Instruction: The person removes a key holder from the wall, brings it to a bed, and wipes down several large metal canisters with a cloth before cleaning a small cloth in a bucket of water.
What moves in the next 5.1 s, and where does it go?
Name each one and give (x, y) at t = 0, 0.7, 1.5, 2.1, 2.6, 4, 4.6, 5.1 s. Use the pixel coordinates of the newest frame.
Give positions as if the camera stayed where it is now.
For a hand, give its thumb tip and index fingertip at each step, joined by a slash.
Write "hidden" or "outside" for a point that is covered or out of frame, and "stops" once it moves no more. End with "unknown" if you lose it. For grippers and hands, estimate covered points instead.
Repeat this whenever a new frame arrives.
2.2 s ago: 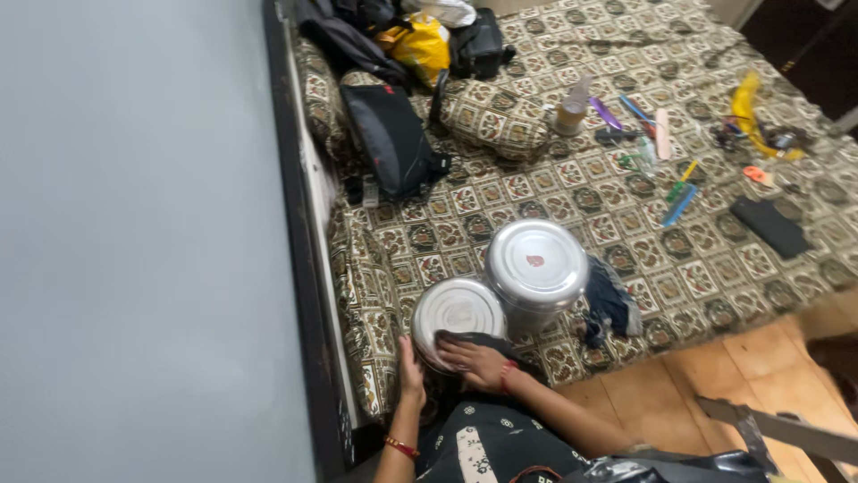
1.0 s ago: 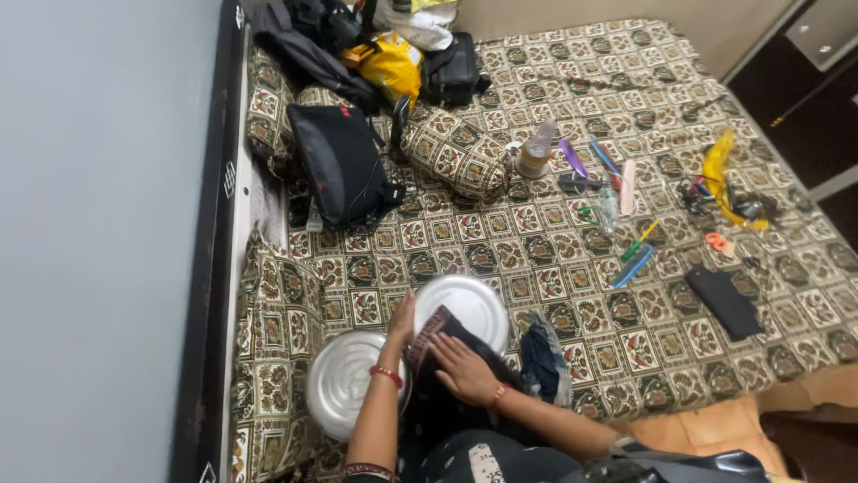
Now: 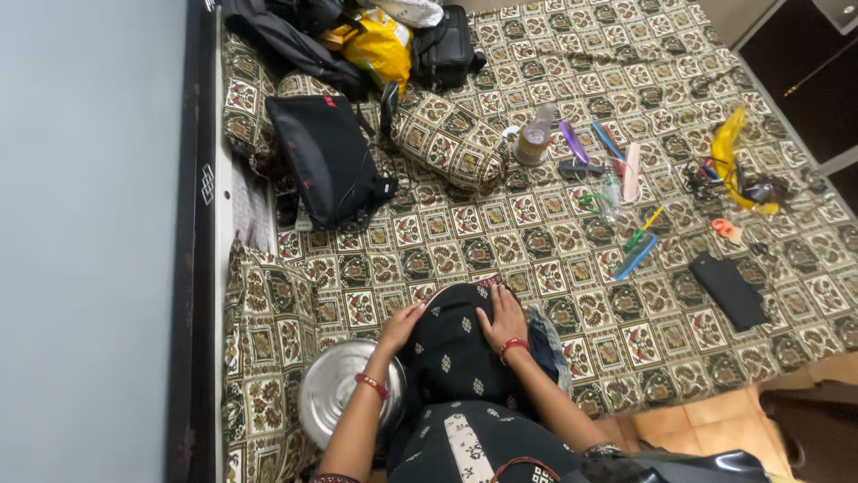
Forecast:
large steel canister with red sticker: (456, 322) (441, 308) (460, 299) (425, 296) (424, 318) (468, 359) (475, 361) (471, 366)
left hand: (422, 307)/(420, 305) (471, 357)/(469, 348) (398, 320)/(397, 297) (390, 299)/(380, 286) (400, 283)/(381, 282) (467, 395)/(433, 376) (477, 416)/(420, 408) (479, 421)/(425, 390)
right hand: (479, 309)/(497, 284) (492, 344)/(479, 328) (407, 324)/(413, 294) (445, 287)/(469, 263) (465, 303)/(476, 296) (504, 354)/(506, 341) (444, 412)/(438, 398) (484, 385)/(480, 371)

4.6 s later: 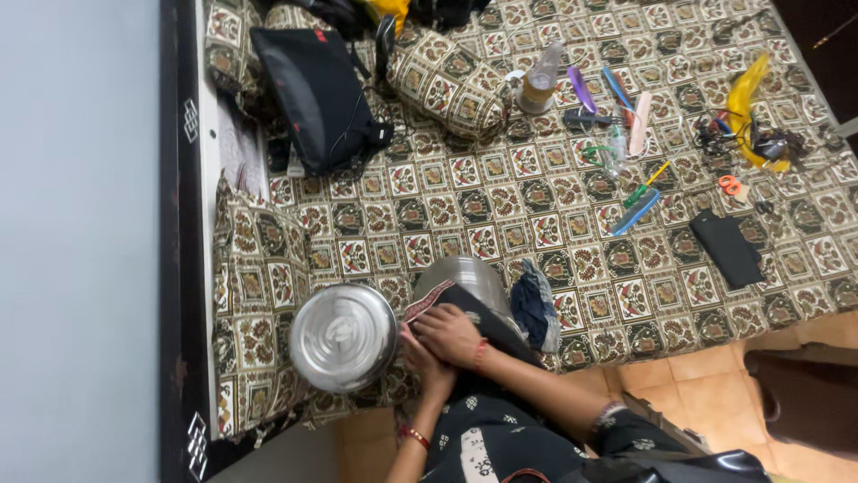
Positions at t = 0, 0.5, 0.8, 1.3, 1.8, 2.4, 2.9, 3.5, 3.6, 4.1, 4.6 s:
large steel canister with red sticker: (460, 295) (455, 299) (434, 276) (409, 264) (421, 273) (428, 286) (388, 280) (405, 279) (417, 270) (431, 269) (446, 265)
left hand: (457, 348)/(402, 333) (459, 352)/(409, 318) (426, 311)/(395, 275) (419, 291)/(398, 253) (424, 287)/(413, 259) (425, 282)/(412, 257) (410, 290)/(401, 267) (406, 300)/(403, 295) (406, 304)/(402, 298) (406, 307)/(398, 292) (422, 307)/(400, 291)
right hand: (425, 338)/(420, 326) (465, 317)/(463, 304) (423, 297)/(420, 283) (466, 279)/(471, 271) (491, 306)/(488, 307) (413, 298)/(395, 296) (456, 284)/(441, 274) (427, 286)/(426, 268) (427, 296)/(420, 277) (431, 261)/(431, 241) (412, 326)/(405, 321)

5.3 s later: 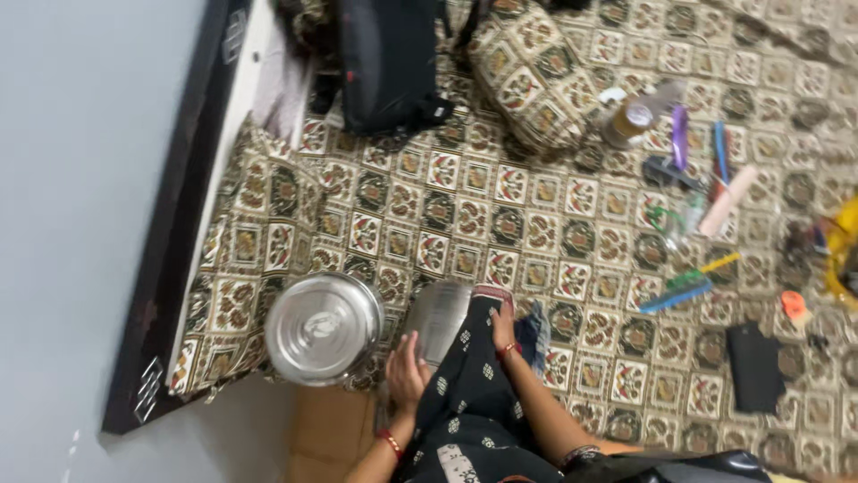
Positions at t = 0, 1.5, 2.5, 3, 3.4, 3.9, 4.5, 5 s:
large steel canister with red sticker: (446, 326) (441, 309) (456, 268) (481, 275) (492, 249) (478, 262) (458, 237) (442, 256)
left hand: (420, 357)/(412, 332) (485, 294)/(488, 262) (460, 229)/(457, 212) (493, 228)/(479, 213) (494, 230)/(500, 219) (495, 232)/(498, 219) (455, 217)/(453, 187) (401, 245)/(390, 219)
right hand: (491, 297)/(497, 283) (496, 316)/(504, 298) (510, 286)/(526, 266) (411, 298)/(410, 270) (438, 269)/(456, 249) (420, 252)/(442, 237) (454, 292)/(468, 266) (538, 248)/(511, 231)

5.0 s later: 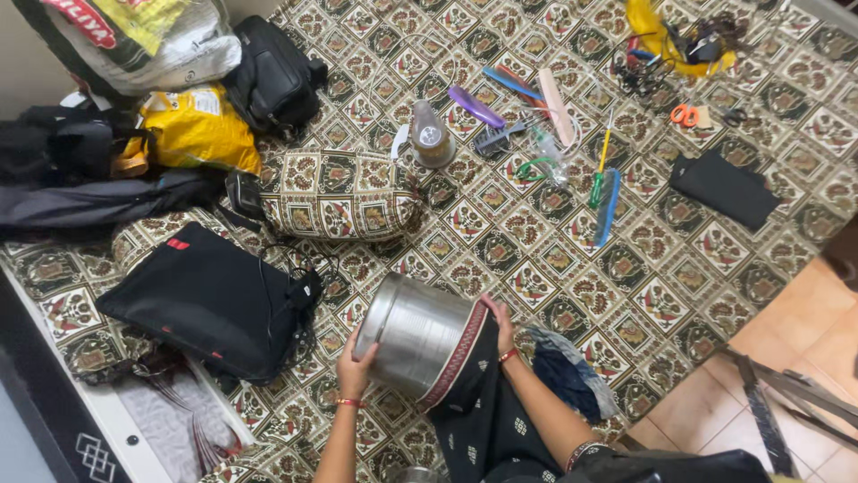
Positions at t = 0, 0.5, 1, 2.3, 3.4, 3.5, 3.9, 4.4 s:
large steel canister with red sticker: (420, 338) (425, 333) (432, 337) (453, 334) (462, 330) (463, 330) (464, 324) (482, 345)
dark blue rag: (571, 374) (571, 374) (571, 374) (571, 374) outside outside outside hidden
left hand: (377, 343)/(361, 322) (377, 334)/(359, 321) (390, 332)/(368, 324) (413, 355)/(394, 337) (456, 346)/(439, 332) (459, 351)/(443, 332) (469, 384)/(448, 344) (415, 324)/(403, 310)
right hand: (506, 296)/(478, 288) (459, 350)/(441, 358) (445, 397)/(439, 404) (498, 296)/(501, 296) outside outside (508, 310)/(538, 316) (548, 323)/(552, 326)

